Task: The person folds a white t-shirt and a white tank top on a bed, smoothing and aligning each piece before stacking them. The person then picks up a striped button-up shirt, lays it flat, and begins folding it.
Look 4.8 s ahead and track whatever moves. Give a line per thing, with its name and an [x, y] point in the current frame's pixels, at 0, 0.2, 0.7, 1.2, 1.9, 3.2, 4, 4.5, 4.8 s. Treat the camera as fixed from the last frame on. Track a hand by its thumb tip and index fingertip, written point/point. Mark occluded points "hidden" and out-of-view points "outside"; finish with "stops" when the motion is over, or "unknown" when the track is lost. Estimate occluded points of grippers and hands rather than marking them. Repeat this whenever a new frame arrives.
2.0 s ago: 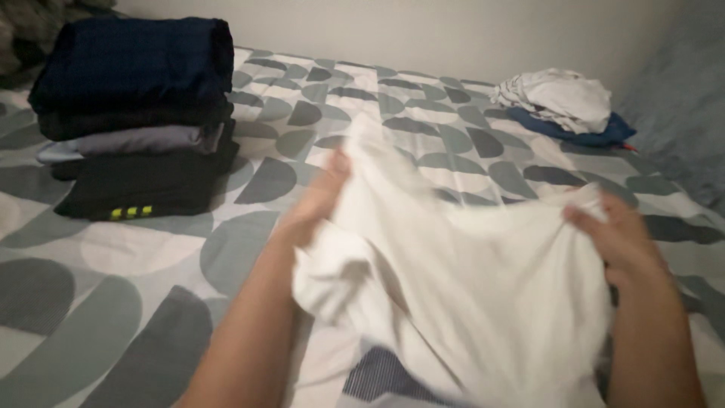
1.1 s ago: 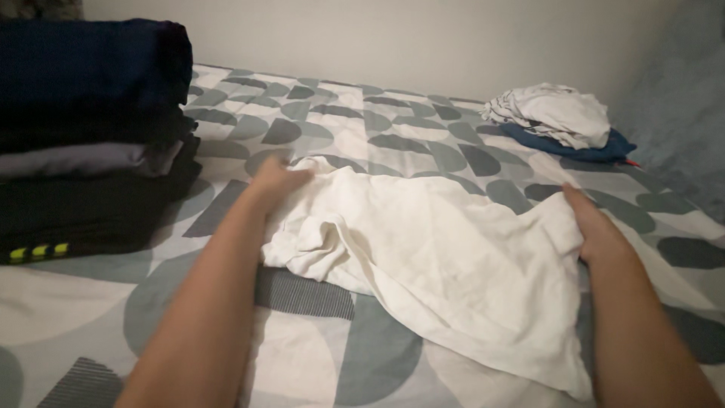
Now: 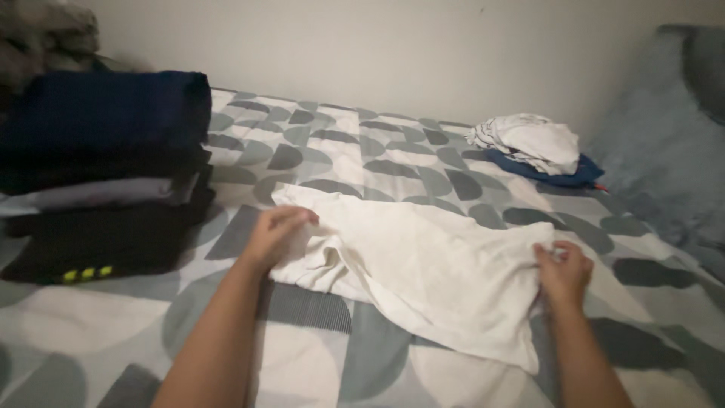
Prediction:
white tank top: [417, 263] [420, 264] [401, 252] [407, 281] [412, 291] [411, 260] [415, 263] [409, 274] [413, 271]
left hand: [307, 219]/[313, 220] [317, 275]/[319, 246] [256, 250]/[253, 231] [233, 248]/[229, 228] [266, 296]/[277, 278] [294, 199]/[284, 192] [289, 198]/[277, 190] [271, 246]/[258, 265] [288, 290]/[262, 259]
right hand: [536, 251]/[556, 248] [503, 274]/[506, 262] [512, 322]/[504, 301] [561, 312]/[563, 293] [562, 356]/[548, 348] [515, 225]/[523, 221] [494, 235]/[500, 226] [475, 262]/[475, 260] [522, 283]/[528, 274]

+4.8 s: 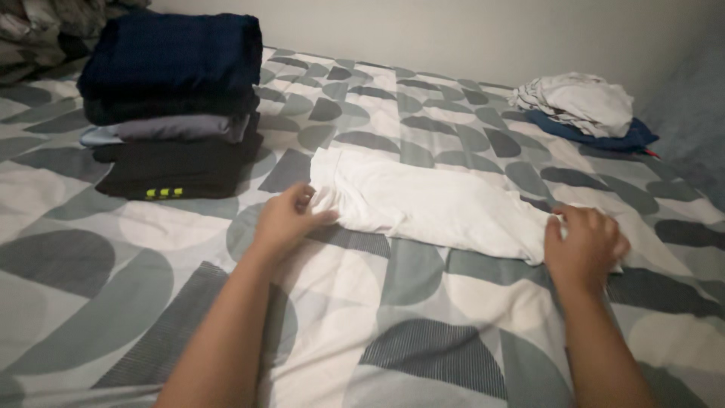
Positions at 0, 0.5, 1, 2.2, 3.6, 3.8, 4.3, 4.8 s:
left hand: [335, 215]/[311, 191] [333, 212]/[325, 201] [308, 213]/[299, 195] [320, 197]/[302, 203] [320, 193]/[309, 165] [324, 198]/[311, 168] [310, 197]/[320, 183] [309, 198]/[318, 190]
right hand: [552, 225]/[558, 217] [566, 267]/[580, 249] [609, 273]/[625, 254] [468, 237]/[467, 215] [343, 197]/[348, 171] [329, 188]/[333, 165] [394, 197]/[399, 179] [500, 204]/[513, 190]

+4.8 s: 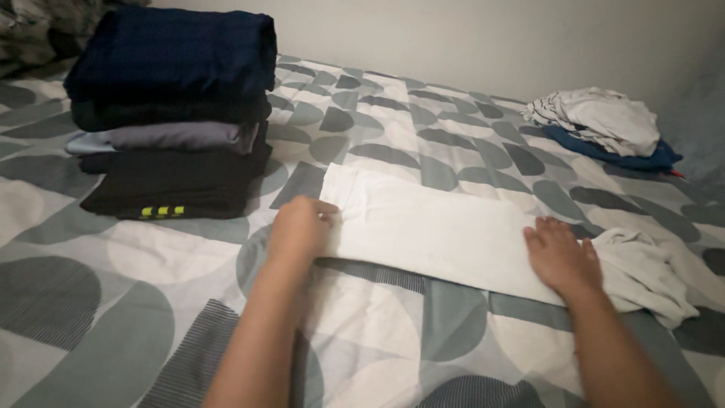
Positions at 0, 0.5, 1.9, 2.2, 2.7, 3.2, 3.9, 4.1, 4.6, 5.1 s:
white tank top: [481, 238] [472, 238] [482, 239] [472, 239] [474, 244] [472, 244] [469, 244] [462, 242] [429, 234] [426, 234]
left hand: [326, 219]/[335, 210] [391, 250]/[378, 218] [374, 236]/[359, 216] [374, 236]/[359, 214] [376, 236]/[360, 212] [411, 257]/[411, 226] [412, 264]/[407, 232] [412, 263]/[409, 233] [411, 266]/[408, 235] [432, 257]/[450, 224]
right hand: [527, 232]/[539, 216] [447, 253]/[451, 228] [674, 262]/[672, 248] [680, 284]/[676, 270] [650, 271]/[695, 287] [636, 276]/[667, 264] [627, 278]/[641, 241] [629, 234]/[628, 203] [498, 249]/[494, 209] [497, 285]/[486, 254]

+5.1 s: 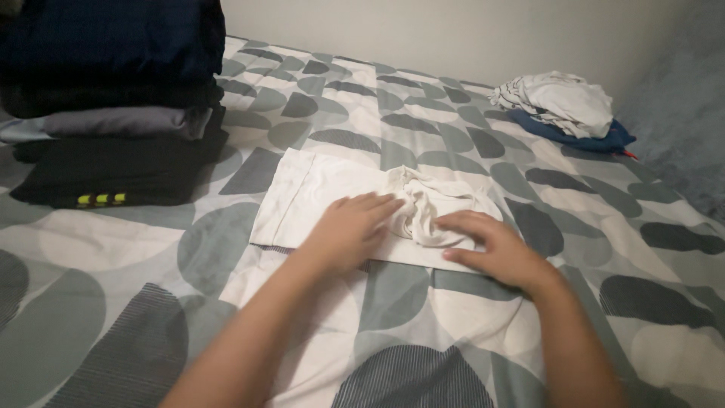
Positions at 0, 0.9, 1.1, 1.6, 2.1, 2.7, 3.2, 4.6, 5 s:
left hand: [384, 234]/[402, 201] [380, 204]/[387, 194] [381, 213]/[383, 192] [359, 204]/[362, 200] [394, 206]/[403, 179] [397, 204]/[401, 194] [397, 184]/[391, 179] [393, 173]/[393, 165] [409, 200]/[420, 170]
right hand: [448, 258]/[439, 230] [505, 227]/[511, 219] [489, 264]/[485, 238] [507, 261]/[505, 258] [482, 221]/[485, 201] [487, 208]/[488, 197] [500, 215]/[491, 198] [489, 207]/[475, 192] [494, 225]/[490, 196]

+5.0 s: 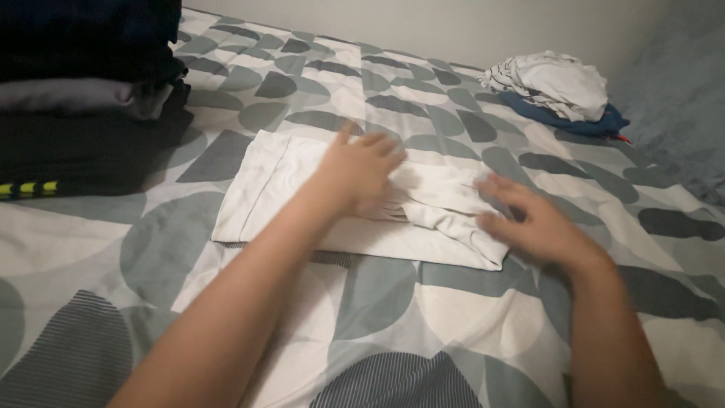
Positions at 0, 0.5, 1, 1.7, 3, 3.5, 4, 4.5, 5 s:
white tank top: [362, 206] [352, 207] [370, 210] [369, 201] [325, 203] [328, 199] [326, 197] [328, 199] [333, 199]
left hand: [389, 187]/[402, 153] [381, 208]/[386, 181] [363, 212]/[350, 181] [389, 232]/[372, 195] [347, 183]/[320, 160] [317, 176]/[321, 172] [345, 185]/[312, 189] [313, 190]/[302, 174] [313, 200]/[308, 186]
right hand: [483, 214]/[479, 182] [446, 209]/[445, 189] [508, 200]/[489, 207] [443, 201]/[438, 185] [418, 192]/[413, 179] [379, 143]/[374, 126] [354, 123]/[363, 114] [362, 132]/[355, 136] [361, 161]/[357, 155]

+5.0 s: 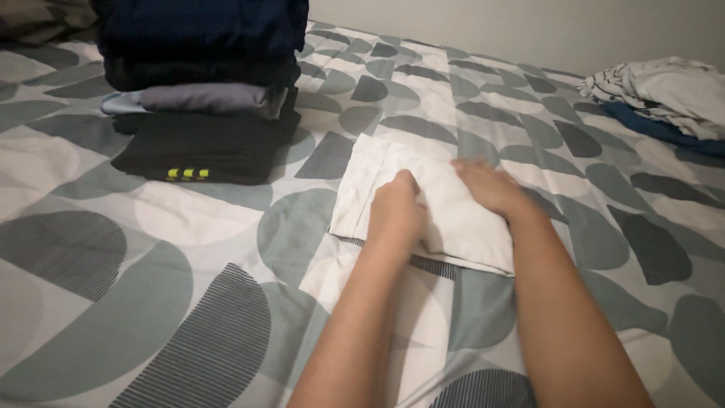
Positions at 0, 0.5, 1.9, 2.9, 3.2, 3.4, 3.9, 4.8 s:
white tank top: [428, 204] [416, 198] [418, 200] [352, 170] [354, 170] [355, 173] [357, 176] [357, 179]
left hand: [415, 203]/[412, 189] [472, 224]/[467, 196] [363, 206]/[356, 183] [325, 180]/[307, 162] [323, 189]/[301, 171] [313, 191]/[300, 167] [304, 191]/[295, 166] [371, 221]/[341, 163]
right hand: [459, 169]/[451, 162] [457, 177]/[449, 174] [436, 212]/[466, 188] [334, 206]/[334, 164] [338, 189]/[346, 153] [344, 204]/[341, 162] [363, 212]/[362, 205] [367, 192]/[358, 167]

